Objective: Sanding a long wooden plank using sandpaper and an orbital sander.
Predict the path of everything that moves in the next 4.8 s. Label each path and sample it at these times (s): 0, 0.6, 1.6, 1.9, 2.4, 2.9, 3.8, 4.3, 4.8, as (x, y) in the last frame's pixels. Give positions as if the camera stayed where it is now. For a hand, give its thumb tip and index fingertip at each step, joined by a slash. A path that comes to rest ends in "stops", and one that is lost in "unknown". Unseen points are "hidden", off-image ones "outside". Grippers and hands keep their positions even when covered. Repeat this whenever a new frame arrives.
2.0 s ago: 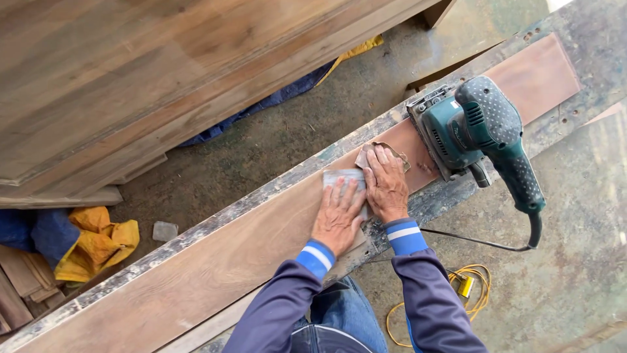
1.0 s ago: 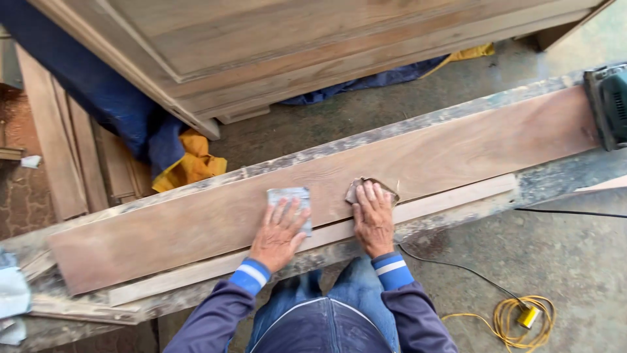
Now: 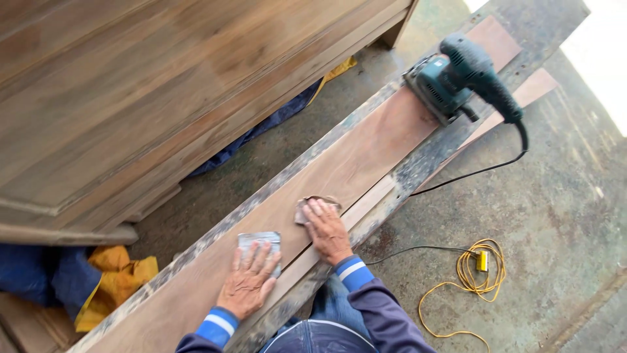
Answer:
folded pale blue-gray sandpaper: (259, 253) (328, 189) (327, 190) (331, 188) (329, 187) (328, 187) (331, 184) (339, 173) (339, 174)
brown sandpaper-wrapped sanding block: (316, 211) (404, 144) (393, 146) (402, 139) stops
left hand: (273, 281)/(278, 252) (339, 214)/(345, 191) (338, 217)/(343, 195) (345, 224)/(346, 191) (352, 212)/(345, 184) (353, 211)/(344, 184) (354, 210)/(345, 181) (370, 177)/(345, 159) (368, 178)/(344, 162)
right hand: (306, 225)/(303, 207) (398, 144)/(401, 133) (387, 155)/(394, 137) (429, 253)/(436, 241) (495, 241)/(502, 231) (437, 180)/(438, 178) (601, 275)/(598, 283) (525, 95)/(520, 88) (472, 93)/(471, 88)

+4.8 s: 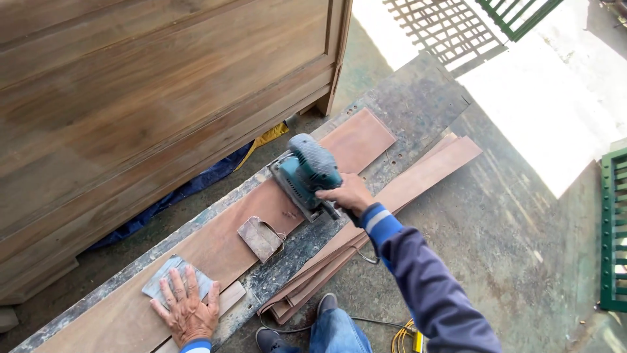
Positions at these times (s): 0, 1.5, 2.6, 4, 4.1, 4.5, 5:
folded pale blue-gray sandpaper: (177, 283) (218, 260) (216, 261) (215, 263) (215, 265) (326, 183) (290, 192)
brown sandpaper-wrapped sanding block: (261, 238) (261, 238) (298, 210) (323, 183) (357, 153) (372, 145) (368, 141)
teal corded orbital sander: (307, 176) (423, 99) stops
left hand: (216, 284)/(188, 267) (249, 244)/(219, 244) (251, 247)/(219, 245) (248, 250)/(217, 248) (249, 251)/(216, 250) (358, 187)/(332, 169) (323, 187)/(289, 180)
right hand: (318, 197)/(324, 188) (294, 236)/(273, 217) (297, 222)/(293, 203) (323, 188)/(319, 186) (352, 160)/(351, 147) (366, 153)/(365, 138) (364, 150)/(364, 135)

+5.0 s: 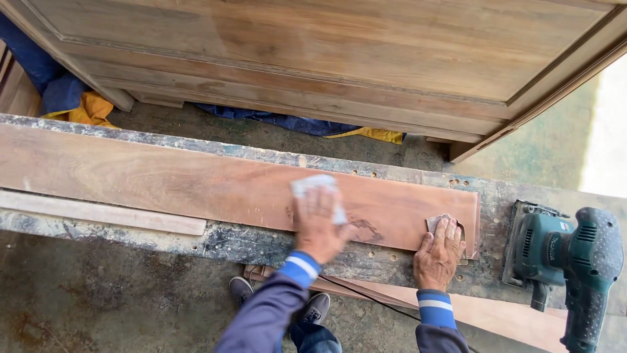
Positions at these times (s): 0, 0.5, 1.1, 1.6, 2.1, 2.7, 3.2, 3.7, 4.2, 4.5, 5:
folded pale blue-gray sandpaper: (318, 199) (256, 183) (257, 180) (258, 182) (255, 176) stops
brown sandpaper-wrapped sanding block: (444, 229) (406, 231) (406, 232) (395, 233) (336, 218) (418, 216) (452, 201) (395, 219) (409, 244) (440, 257) (363, 207)
left hand: (350, 224)/(328, 189) (280, 206)/(271, 177) (274, 208)/(273, 179) (269, 207)/(275, 176) (250, 203)/(269, 183) stops
right hand: (429, 234)/(446, 219) (386, 236)/(398, 220) (389, 238)/(406, 224) (378, 228)/(395, 218) (325, 217)/(338, 209) (406, 214)/(409, 206) (441, 194)/(452, 191) (389, 225)/(383, 215) (401, 247)/(412, 236) (428, 251)/(448, 249) (346, 208)/(358, 198)

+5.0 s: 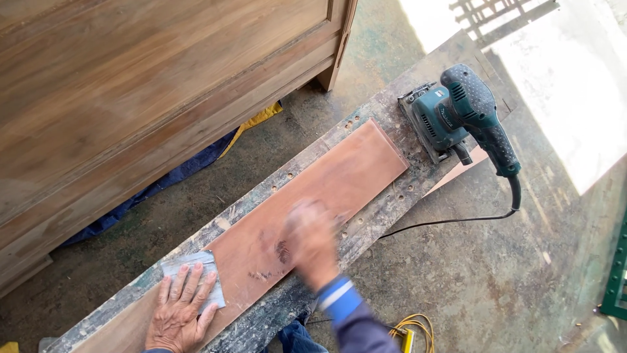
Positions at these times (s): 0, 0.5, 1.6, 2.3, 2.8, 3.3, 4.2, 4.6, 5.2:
folded pale blue-gray sandpaper: (192, 279) (192, 281) (194, 282) (194, 281) (197, 284) outside outside stops
brown sandpaper-wrapped sanding block: (306, 218) (359, 185) (331, 196) (379, 137) (287, 228) (228, 252) (227, 246) (186, 293) (261, 290)
left hand: (217, 307)/(212, 276) (214, 306)/(213, 274) (217, 307)/(215, 274) (217, 306)/(214, 273) (220, 307)/(216, 272) outside/(119, 343) outside/(106, 346) stops
right hand: (294, 230)/(294, 213) (344, 188)/(346, 185) (316, 204)/(318, 189) (366, 141)/(374, 123) (284, 240)/(277, 224) (227, 266)/(212, 254) (205, 263)/(210, 246) (175, 299)/(173, 297) (254, 300)/(251, 286)

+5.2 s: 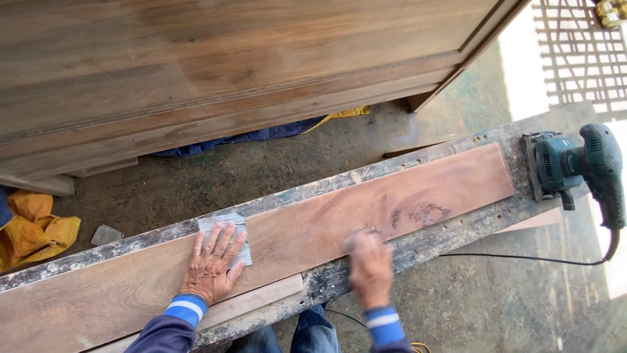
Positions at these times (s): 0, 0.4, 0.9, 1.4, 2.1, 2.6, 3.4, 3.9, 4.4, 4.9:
folded pale blue-gray sandpaper: (224, 239) (223, 240) (308, 217) (318, 213) (314, 213) (315, 214) (314, 212) (313, 212) (296, 231) (71, 298)
brown sandpaper-wrapped sanding block: (363, 243) (329, 259) (383, 213) (441, 210) (375, 208) (490, 164) (396, 220) (442, 200) (368, 242) (250, 262)
left hand: (244, 263)/(244, 233) (243, 266)/(242, 236) (325, 241)/(323, 212) (336, 237)/(335, 207) (332, 238)/(330, 209) (333, 240)/(331, 210) (330, 240)/(329, 210) (330, 237)/(329, 207) (310, 256)/(312, 226) (119, 312)/(93, 280)
right hand: (355, 249)/(355, 238) (325, 265)/(324, 249) (373, 223)/(374, 209) (432, 218)/(431, 208) (367, 220)/(368, 201) (482, 165)/(484, 156) (390, 231)/(389, 221) (430, 203)/(435, 194) (351, 248)/(364, 228) (243, 274)/(239, 255)

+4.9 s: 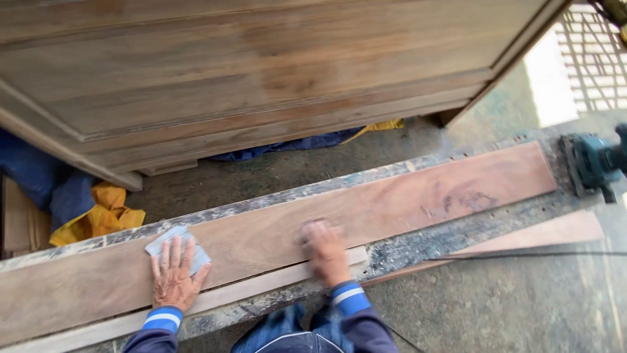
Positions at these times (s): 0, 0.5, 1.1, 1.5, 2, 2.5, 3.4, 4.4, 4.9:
folded pale blue-gray sandpaper: (177, 251) (175, 253) (418, 200) (510, 171) (509, 164) (501, 179) (508, 147) (398, 179) (333, 210)
brown sandpaper-wrapped sanding block: (316, 234) (278, 238) (524, 188) (551, 195) (550, 194) (551, 194) (554, 195) (554, 194) (521, 180)
left hand: (210, 268)/(193, 239) (213, 258)/(186, 238) (442, 226)/(432, 193) (526, 198)/(521, 169) (524, 190)/(520, 163) (509, 201)/(514, 180) (527, 166)/(527, 145) (408, 200)/(406, 175) (352, 220)/(339, 200)
right hand: (310, 244)/(307, 227) (269, 256)/(265, 234) (511, 194)/(520, 179) (536, 198)/(548, 187) (534, 196)/(550, 186) (535, 198)/(551, 186) (541, 198)/(550, 189) (540, 196)/(550, 188) (519, 182)/(515, 173)

